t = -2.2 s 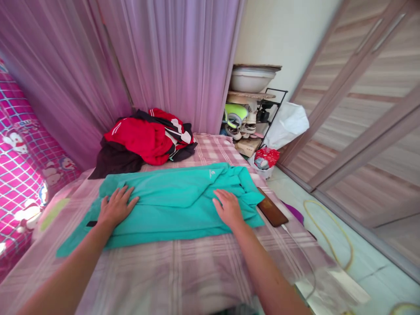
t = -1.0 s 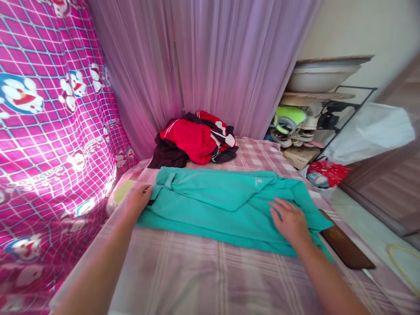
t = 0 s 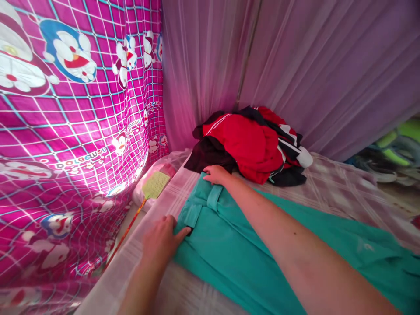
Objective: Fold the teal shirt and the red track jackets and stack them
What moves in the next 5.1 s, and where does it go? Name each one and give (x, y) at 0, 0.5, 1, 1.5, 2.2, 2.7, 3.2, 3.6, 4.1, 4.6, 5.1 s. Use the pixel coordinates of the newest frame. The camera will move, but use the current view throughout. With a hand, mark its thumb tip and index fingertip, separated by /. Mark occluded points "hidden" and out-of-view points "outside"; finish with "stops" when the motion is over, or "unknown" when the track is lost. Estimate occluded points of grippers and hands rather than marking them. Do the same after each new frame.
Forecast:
teal shirt: (256, 254) (257, 250) (268, 255) (335, 295) (363, 269) (343, 292) (361, 298) (364, 304) (312, 294) (325, 296) (310, 280)
left hand: (188, 227)/(176, 231) (190, 230)/(177, 228) (193, 230)/(188, 224) (274, 251)/(263, 235) outside (352, 249)/(333, 226) (309, 218)/(283, 205) (298, 221)/(276, 205) (253, 204)/(244, 188) (317, 206)/(299, 199) (304, 204)/(290, 194)
right hand: (205, 178)/(202, 172) (213, 189)/(208, 183) (221, 184)/(217, 184) (269, 173)/(270, 174) outside/(399, 222) outside/(412, 217) outside outside (386, 271)/(378, 257) outside outside/(419, 312)

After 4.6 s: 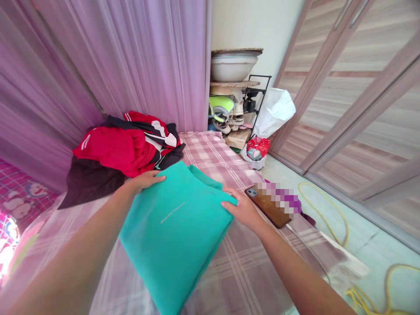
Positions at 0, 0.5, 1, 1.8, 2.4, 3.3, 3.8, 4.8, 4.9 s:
teal shirt: (177, 229) (186, 222) (192, 215) (196, 212) (195, 210) (194, 213) stops
right hand: (223, 202)/(221, 189) (228, 200)/(231, 196) (222, 181)/(220, 169) (220, 183)/(222, 181) (225, 183)/(228, 174) (200, 180)/(206, 171) (197, 185)/(201, 176) (222, 203)/(223, 194) (228, 202)/(233, 195)

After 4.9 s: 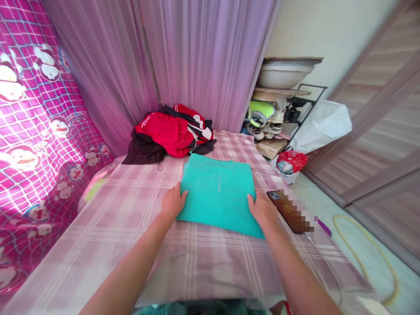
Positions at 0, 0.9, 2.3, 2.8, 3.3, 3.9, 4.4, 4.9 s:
teal shirt: (218, 193) (209, 198) (209, 198) (208, 198) (209, 196) (210, 192) stops
left hand: (187, 192)/(180, 183) (199, 172)/(194, 164) (193, 165)/(190, 161) (180, 166)/(179, 169) unknown
right hand: (249, 194)/(254, 191) (215, 175)/(215, 166) (225, 167)/(228, 163) (225, 167)/(228, 164) (225, 168)/(228, 162) (211, 169)/(210, 163) (215, 177)/(215, 172) (225, 194)/(224, 185)

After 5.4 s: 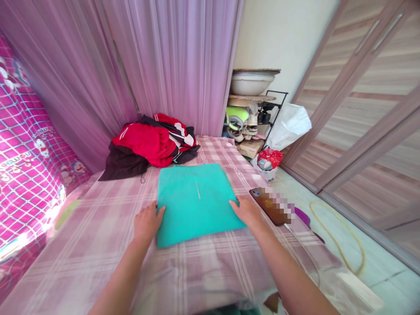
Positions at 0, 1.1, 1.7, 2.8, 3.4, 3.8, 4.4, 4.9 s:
teal shirt: (197, 201) (210, 187) (218, 130) (217, 146) stops
red, black and white track jacket: (180, 137) (180, 137) (180, 137) (178, 133) (171, 138) (171, 136) (170, 137) (170, 140)
red track jacket with white stripes: (146, 143) (146, 143) (146, 143) (146, 143) (135, 143) (134, 148) stops
left hand: (162, 207)/(157, 203) (191, 184)/(191, 174) (203, 131)/(199, 125) (175, 148)/(183, 142) (160, 153)/(165, 150) (190, 154)/(189, 147) (176, 157)/(180, 156) (169, 172)/(171, 168)
right hand: (231, 200)/(235, 200) (230, 182)/(230, 180) (238, 131)/(242, 129) (212, 163)/(211, 157) (212, 163)/(211, 157) (212, 163)/(211, 157) (212, 163)/(211, 158) (206, 159)/(202, 154)

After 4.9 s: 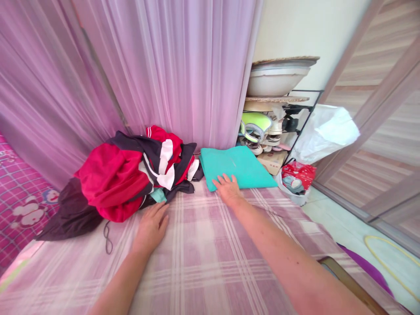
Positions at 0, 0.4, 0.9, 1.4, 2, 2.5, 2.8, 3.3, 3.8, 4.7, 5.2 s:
left hand: (165, 216)/(169, 207) (165, 216)/(169, 206) (165, 216)/(170, 206) (165, 216)/(171, 207) (165, 216)/(170, 208) (170, 215)/(172, 208) (170, 217)/(174, 214) (177, 230)/(173, 220) (171, 230)/(171, 223) (167, 229)/(169, 222) (152, 207)/(158, 196)
right hand: (220, 190)/(214, 181) (221, 190)/(219, 191) (198, 176)/(197, 178) (194, 178)/(194, 180) (205, 182)/(206, 176) (203, 197)/(203, 190) (167, 239)/(160, 241) outside outside outside (208, 263)/(203, 253)

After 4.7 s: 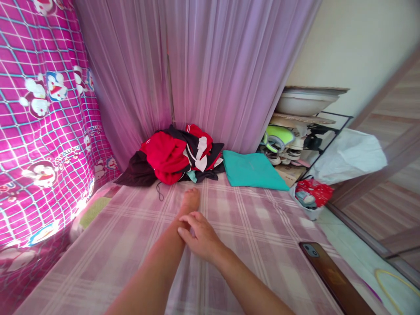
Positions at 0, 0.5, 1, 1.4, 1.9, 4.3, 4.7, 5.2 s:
red, black and white track jacket: (200, 152) (200, 152) (200, 152) (202, 151) (204, 152) (222, 225) (223, 225) (202, 230)
left hand: (196, 196)/(196, 193) (190, 178)/(193, 173) (175, 179)/(174, 181) (192, 166)/(195, 162) (223, 176)/(221, 176) unknown
right hand: (179, 232)/(179, 225) (223, 222)/(220, 216) (223, 221)/(221, 215) (223, 222)/(220, 215) (232, 216)/(235, 204) (260, 230)/(260, 224) (263, 230)/(255, 222) (278, 234)/(266, 234)

